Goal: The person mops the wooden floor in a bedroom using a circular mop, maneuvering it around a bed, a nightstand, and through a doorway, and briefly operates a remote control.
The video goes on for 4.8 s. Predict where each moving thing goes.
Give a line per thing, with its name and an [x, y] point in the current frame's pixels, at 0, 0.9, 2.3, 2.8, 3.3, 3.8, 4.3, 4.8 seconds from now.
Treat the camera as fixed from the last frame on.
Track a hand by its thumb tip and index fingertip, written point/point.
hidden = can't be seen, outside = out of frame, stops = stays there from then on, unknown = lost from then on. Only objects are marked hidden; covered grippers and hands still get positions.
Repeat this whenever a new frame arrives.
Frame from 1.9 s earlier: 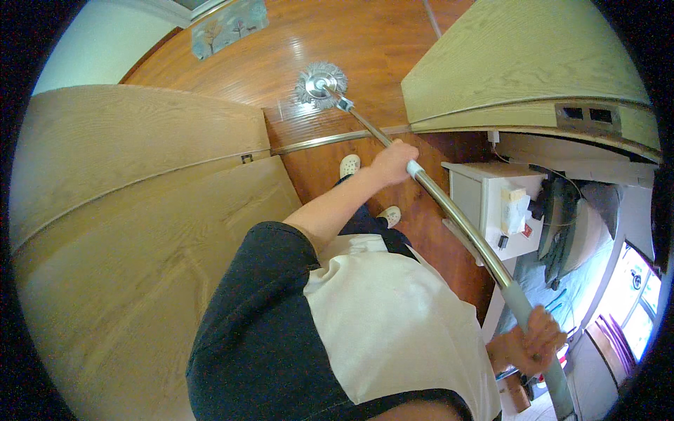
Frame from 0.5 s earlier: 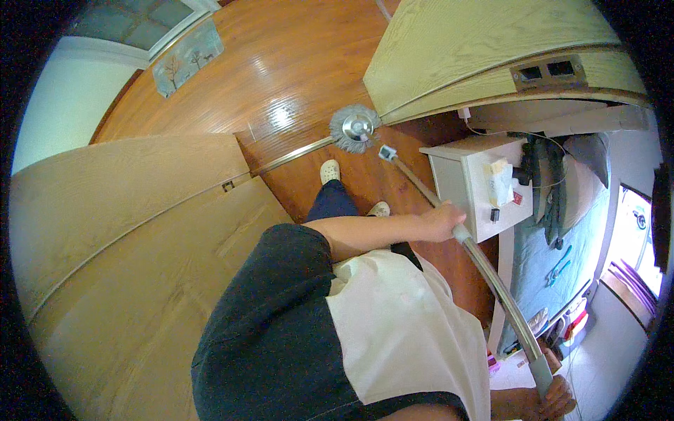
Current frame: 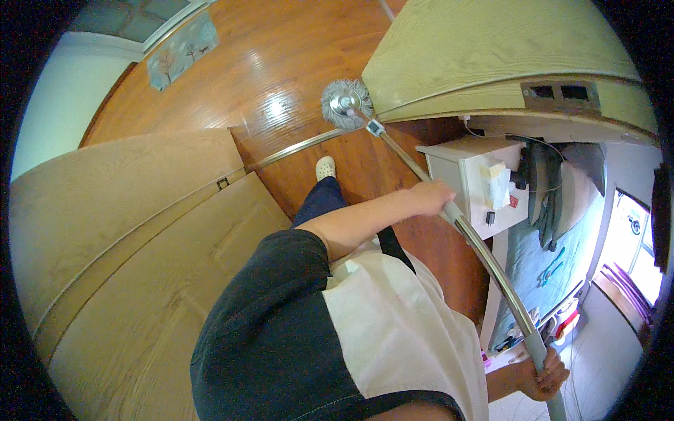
spin mop with round head and metal handle: [458, 221] [305, 157] [271, 13] outside [302, 29] [283, 10] outside outside
left hand: [442, 209]/[442, 200] [323, 145]/[312, 145] [289, 44]/[283, 42] [248, 25]/[244, 24] [326, 73]/[325, 69] [293, 38]/[293, 35] outside outside
right hand: [559, 383]/[549, 385] [530, 338]/[532, 325] unknown

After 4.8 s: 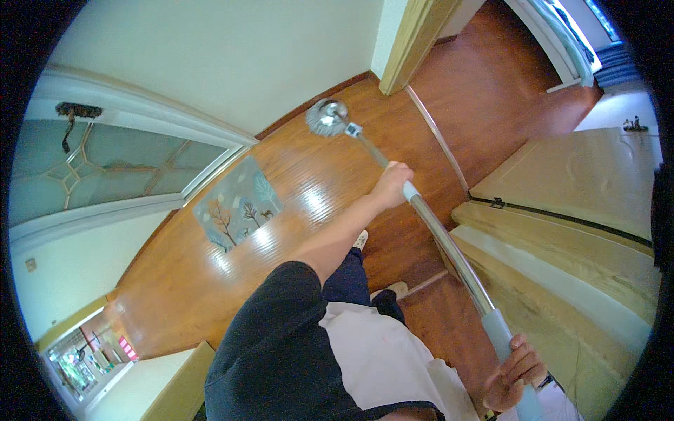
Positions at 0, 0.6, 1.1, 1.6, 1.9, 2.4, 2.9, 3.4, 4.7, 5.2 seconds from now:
spin mop with round head and metal handle: [421, 208] [456, 231] [475, 252] [483, 317] [490, 316] [487, 304] [466, 279] [474, 287] [393, 242] [385, 277]
left hand: [410, 189]/[407, 185] [438, 207]/[438, 204] [455, 216]/[458, 213] [464, 305]/[467, 300] [469, 298]/[474, 294] [466, 279]/[469, 277] [442, 248]/[443, 244] [460, 274]/[460, 269] [369, 211]/[370, 208] [355, 239]/[352, 235]
right hand: [511, 384]/[514, 381] [505, 389]/[505, 394] [490, 384]/[490, 391] outside outside outside outside outside [524, 368]/[517, 364] [496, 390]/[497, 383]

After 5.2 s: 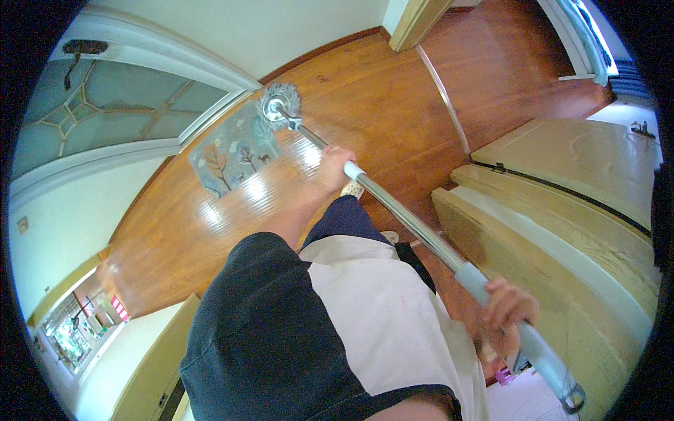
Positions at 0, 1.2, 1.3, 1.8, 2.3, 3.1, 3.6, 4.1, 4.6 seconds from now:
spin mop with round head and metal handle: [388, 200] [463, 234] [467, 228] [421, 174] [457, 187] [486, 274] [479, 194] [422, 239] [313, 186]
left hand: [355, 171]/[353, 166] [452, 225]/[454, 219] [453, 217]/[456, 211] [385, 150]/[383, 147] [424, 131]/[428, 130] [462, 235]/[467, 236] [444, 150]/[451, 148] [419, 202]/[420, 204] [334, 173]/[335, 177]
right hand: [511, 332]/[509, 327] outside outside/[548, 420] [552, 320]/[545, 320] [505, 299]/[504, 306] [488, 408]/[482, 408] [522, 332]/[510, 328] [363, 387]/[347, 380] [132, 273]/[132, 265]

